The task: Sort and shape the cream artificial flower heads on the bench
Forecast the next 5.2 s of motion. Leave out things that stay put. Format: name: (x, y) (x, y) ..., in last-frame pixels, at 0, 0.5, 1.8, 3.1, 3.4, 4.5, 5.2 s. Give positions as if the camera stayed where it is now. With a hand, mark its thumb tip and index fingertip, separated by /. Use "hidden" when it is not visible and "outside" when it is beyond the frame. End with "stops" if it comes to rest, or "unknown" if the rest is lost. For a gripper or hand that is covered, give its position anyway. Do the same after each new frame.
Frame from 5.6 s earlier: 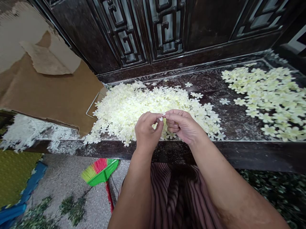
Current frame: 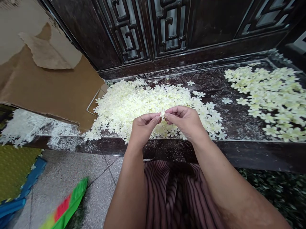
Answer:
left hand: (163, 117)/(161, 115) (162, 117)/(161, 115) (161, 118)/(161, 116) (158, 115)/(161, 115) (163, 117)/(162, 115) (155, 111)/(156, 114) (161, 114)/(163, 114)
right hand: (164, 115)/(165, 114) (164, 116)/(165, 114) (162, 117)/(165, 115) (159, 117)/(164, 115) (158, 117)/(164, 115) (166, 112)/(167, 114) (159, 113)/(165, 117)

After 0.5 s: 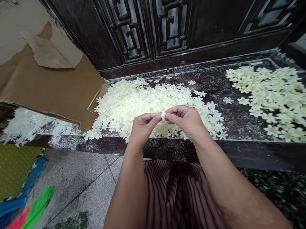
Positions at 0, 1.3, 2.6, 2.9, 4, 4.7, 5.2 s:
small stack of cream artificial flower heads: (163, 114) (163, 116) (163, 115) (165, 114) (168, 115) (163, 112) (179, 106)
left hand: (163, 116)/(162, 115) (162, 118)/(162, 116) (158, 115)/(162, 114) (164, 116)/(163, 115) (156, 110)/(157, 114) (162, 113)/(164, 114) (151, 110)/(153, 111)
right hand: (164, 115)/(165, 114) (163, 116)/(166, 114) (160, 116)/(165, 115) (159, 116)/(165, 115) (167, 112)/(168, 113) (160, 113)/(166, 117) (175, 106)/(175, 104)

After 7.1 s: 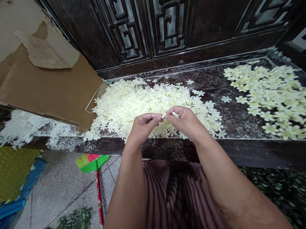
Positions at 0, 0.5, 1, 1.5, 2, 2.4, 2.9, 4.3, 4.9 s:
small stack of cream artificial flower heads: (164, 116) (163, 116) (161, 115) (161, 116) (161, 116) (160, 116) (161, 116) (170, 109) (165, 115)
left hand: (163, 118)/(162, 118) (162, 118)/(163, 118) (159, 117)/(161, 118) (158, 117)/(161, 118) (159, 117)/(159, 117) (158, 117)/(159, 118) (159, 117)/(160, 118) (153, 114)/(153, 115) (161, 117)/(163, 118)
right hand: (164, 116)/(166, 118) (164, 116)/(166, 117) (160, 119)/(161, 121) (162, 117)/(162, 121) (161, 117)/(162, 120) (160, 116)/(161, 120) (161, 116)/(162, 120) (172, 111)/(174, 111) (166, 117)/(167, 119)

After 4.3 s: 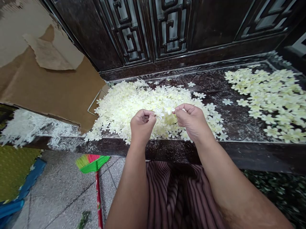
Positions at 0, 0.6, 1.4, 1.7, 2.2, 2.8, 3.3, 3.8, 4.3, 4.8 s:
small stack of cream artificial flower heads: (172, 111) (166, 116) (166, 116) (165, 117) (166, 112) (165, 112) (165, 114) (163, 115) (165, 113) (167, 113)
left hand: (155, 116)/(155, 116) (163, 118)/(165, 120) (169, 117)/(166, 120) (165, 116)/(164, 119) (158, 113)/(157, 117) (161, 112)/(161, 116) (163, 114)/(165, 112) (158, 112)/(159, 116) (162, 114)/(163, 115) (164, 115)/(165, 116)
right hand: (174, 112)/(176, 113) (168, 118)/(169, 121) (166, 119)/(168, 122) (167, 119)/(167, 122) (168, 108)/(172, 112) (166, 112)/(169, 118) (166, 116)/(171, 119) (163, 113)/(168, 120) (165, 111)/(170, 118) (166, 110)/(168, 118)

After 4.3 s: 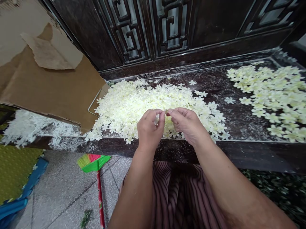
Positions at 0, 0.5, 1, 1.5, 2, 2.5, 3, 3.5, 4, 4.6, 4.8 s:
left hand: (163, 113)/(164, 114) (165, 115)/(166, 115) (166, 115)/(166, 117) (166, 115)/(166, 116) (166, 116)/(166, 117) (166, 115)/(166, 116) (168, 116)/(167, 116) (167, 116)/(167, 116) (152, 106)/(152, 110) (160, 112)/(164, 112) (163, 111)/(163, 110)
right hand: (166, 110)/(171, 118) (167, 110)/(169, 117) (168, 113)/(171, 118) (169, 116)/(172, 118) (168, 113)/(173, 117) (168, 114)/(174, 117) (170, 116)/(175, 117) (166, 119)/(168, 120) (164, 111)/(168, 116) (157, 118)/(162, 122) (159, 118)/(164, 121)

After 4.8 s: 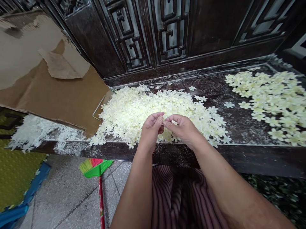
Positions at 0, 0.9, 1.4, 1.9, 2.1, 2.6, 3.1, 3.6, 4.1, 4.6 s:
small stack of cream artificial flower heads: (164, 119) (164, 118) (168, 119) (168, 121) (165, 120) (166, 121) (179, 115) (170, 118) (167, 119) (166, 119)
left hand: (164, 116)/(165, 115) (164, 120)/(164, 114) (168, 121)/(167, 117) (169, 123)/(167, 122) (170, 124)/(167, 122) (166, 118)/(165, 119) (160, 116)/(159, 110) (168, 120)/(171, 115) (167, 119)/(167, 118) (165, 119)/(166, 118)
right hand: (161, 123)/(165, 126) (163, 120)/(167, 123) (168, 119)/(172, 122) (166, 119)/(171, 123) (163, 119)/(170, 124) (163, 119)/(169, 126) (179, 111)/(178, 108) (167, 118)/(164, 115) (165, 120)/(172, 120) (167, 120)/(167, 121)

